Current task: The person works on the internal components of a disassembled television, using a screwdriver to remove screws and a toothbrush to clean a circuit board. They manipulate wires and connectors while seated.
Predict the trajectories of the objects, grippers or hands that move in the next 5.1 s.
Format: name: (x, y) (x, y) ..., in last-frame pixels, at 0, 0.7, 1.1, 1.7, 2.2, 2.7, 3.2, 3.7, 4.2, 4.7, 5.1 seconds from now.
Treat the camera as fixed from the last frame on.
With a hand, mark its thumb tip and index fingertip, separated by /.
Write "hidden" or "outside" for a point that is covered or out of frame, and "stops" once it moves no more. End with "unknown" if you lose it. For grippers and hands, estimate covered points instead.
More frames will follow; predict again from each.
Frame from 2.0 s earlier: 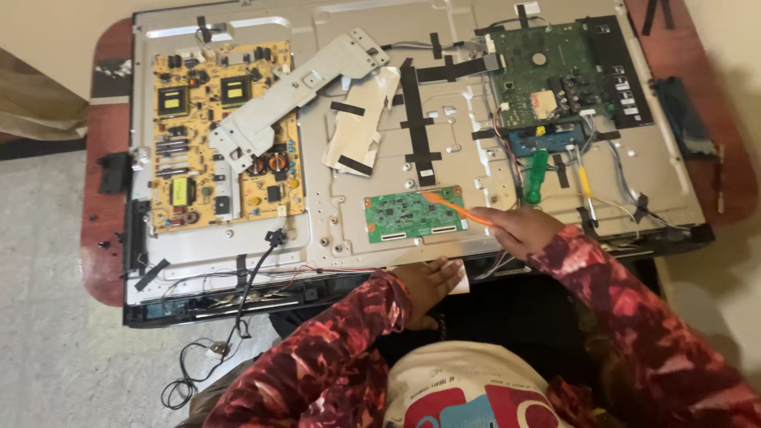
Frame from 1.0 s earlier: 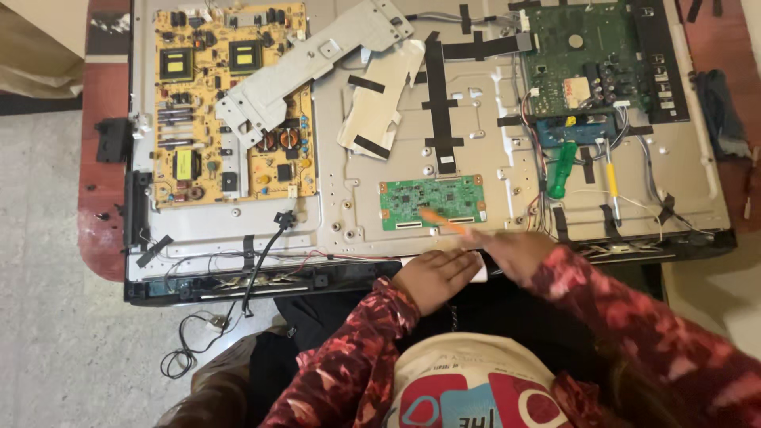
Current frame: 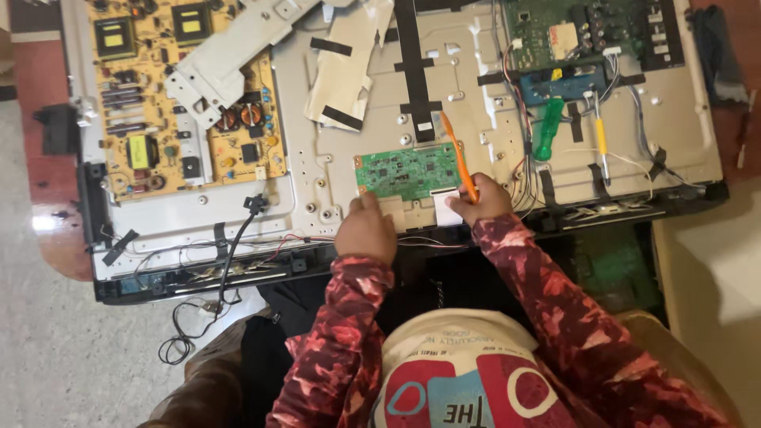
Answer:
orange toothbrush: (459, 158) (471, 165) (478, 164) (471, 162) (461, 164) (473, 170) (478, 209) (460, 214) (453, 180) (461, 164) (453, 167)
white flat ribbon cable: (446, 209) (444, 221) (449, 222) (448, 220) (448, 222) (450, 224) (447, 241) (432, 225) (441, 222) stops
left hand: (388, 216)/(375, 203) (424, 205)/(431, 200) (424, 207)/(437, 197) (420, 208)/(434, 198) (420, 210)/(435, 200) (429, 210)/(435, 201) (426, 208)/(432, 204) (421, 202)/(420, 199) (429, 198)/(430, 191) (434, 198)/(435, 193) (440, 199)/(439, 195)
right hand: (446, 200)/(463, 192) (449, 203)/(461, 209) (455, 204)/(463, 208) (453, 202)/(461, 204) (455, 204)/(464, 204) (458, 205)/(470, 208) (458, 252)/(462, 248) (459, 249)/(461, 244) (442, 215)/(451, 221) (443, 205)/(463, 209) (444, 206)/(464, 210)

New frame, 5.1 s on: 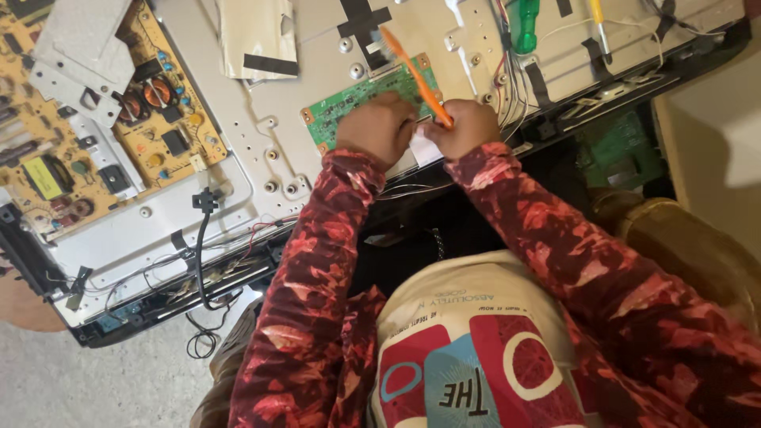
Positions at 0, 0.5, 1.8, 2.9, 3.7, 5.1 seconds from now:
orange toothbrush: (420, 81) (427, 69) (418, 71) (435, 59) (408, 63) outside
white flat ribbon cable: (424, 146) (429, 145) (413, 146) (417, 143) (410, 149) (397, 154)
left hand: (413, 124)/(412, 120) (419, 127)/(413, 126) (392, 135)/(391, 134) (398, 155)/(400, 152) (394, 126)/(387, 126) (383, 130)/(384, 129)
right hand: (420, 131)/(443, 128) (425, 129)/(446, 112) (416, 125)/(426, 121) (418, 120)/(437, 120) (408, 133)/(425, 124) (464, 125)/(467, 116)

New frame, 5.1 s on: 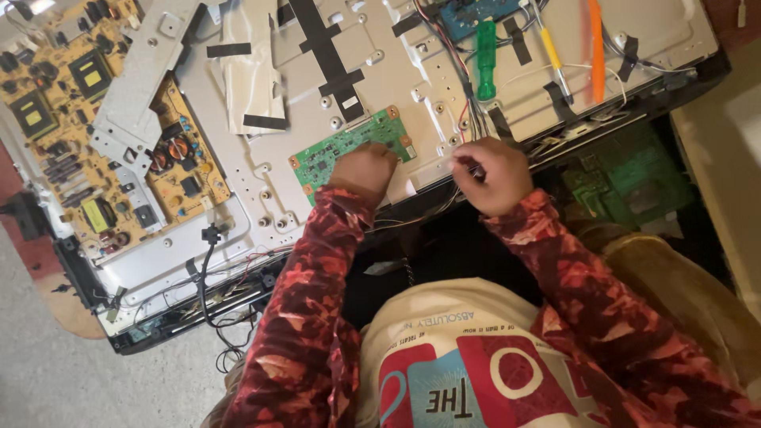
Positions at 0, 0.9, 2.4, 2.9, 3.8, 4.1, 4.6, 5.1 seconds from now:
white flat ribbon cable: (400, 187) (416, 171) (408, 171) (409, 170) (421, 178) (417, 180) (413, 174) (416, 169)
left hand: (385, 166)/(387, 164) (397, 157)/(401, 152) (390, 153)/(385, 148) (387, 155)/(381, 150) (401, 151)/(400, 147) (401, 163)/(397, 157) (392, 163)/(389, 158) (394, 158)/(395, 156)
right hand: (450, 162)/(454, 154) (417, 160)/(429, 153) (405, 153)/(423, 152) (411, 150)/(424, 161) (426, 157)/(426, 150) (419, 168)/(425, 153) (421, 159)/(418, 149) (419, 153)/(425, 149)

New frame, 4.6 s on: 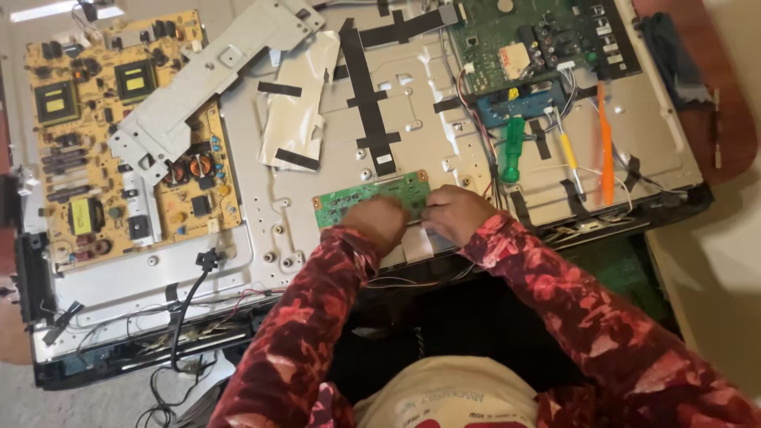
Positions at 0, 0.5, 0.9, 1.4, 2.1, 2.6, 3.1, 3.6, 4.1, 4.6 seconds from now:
white flat ribbon cable: (416, 243) (418, 239) (417, 240) (419, 235) (413, 231) (412, 229) (411, 225) (420, 229) (414, 233) (420, 229)
left hand: (397, 229)/(394, 224) (398, 225)/(398, 223) (399, 229)/(400, 221) (417, 266)/(415, 256) (455, 283)/(421, 235) (453, 276)/(423, 229) (450, 282)/(412, 217) (440, 279)/(407, 221) (364, 240)/(351, 226) (359, 260)/(352, 258)
right hand: (427, 230)/(425, 220) (424, 224)/(430, 222) (420, 224)/(422, 212) (422, 215)/(415, 210) (421, 224)/(420, 214) (431, 242)/(428, 232) (433, 238)/(424, 226) (433, 245)/(419, 220) (425, 230)/(414, 205) (379, 252)/(371, 245)

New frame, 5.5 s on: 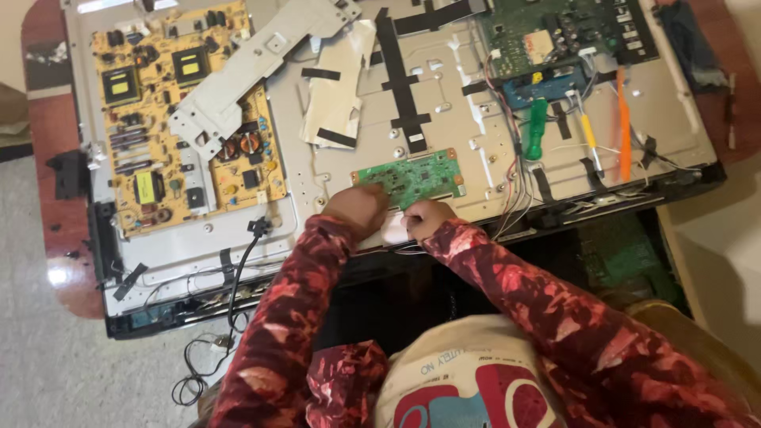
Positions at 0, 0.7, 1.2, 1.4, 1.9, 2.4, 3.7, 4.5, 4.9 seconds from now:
left hand: (387, 210)/(383, 207) (388, 203)/(384, 198) (391, 212)/(392, 202) (389, 217)/(395, 202) (385, 213)/(381, 215) (383, 211)/(384, 206) (388, 224)/(381, 235) (392, 226)/(386, 240) (393, 225)/(387, 238)
right hand: (395, 220)/(404, 224) (396, 210)/(400, 213) (401, 206)/(413, 215) (405, 210)/(419, 218) (405, 226)/(408, 222) (397, 259)/(398, 221) (403, 213)/(408, 214) (412, 215)/(417, 218) (412, 213)/(417, 216)

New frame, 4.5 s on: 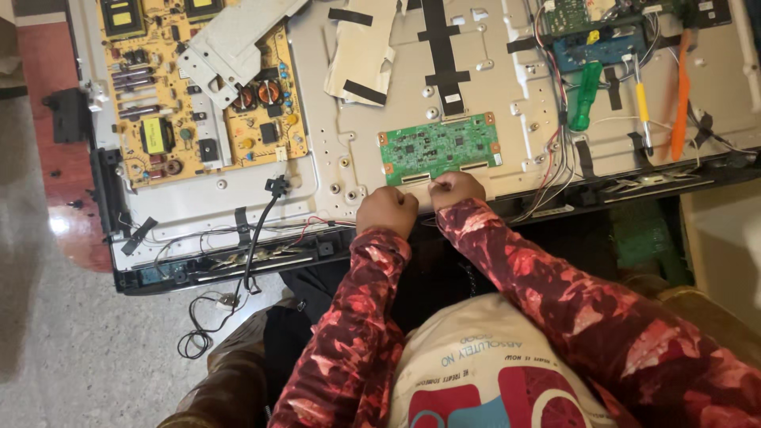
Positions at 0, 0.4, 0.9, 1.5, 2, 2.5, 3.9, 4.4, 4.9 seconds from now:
right hand: (430, 183)/(434, 187) (430, 181)/(434, 185) (433, 181)/(436, 181) (437, 186)/(440, 189) (432, 186)/(436, 193) (433, 219)/(440, 187) (434, 189)/(442, 189) stops

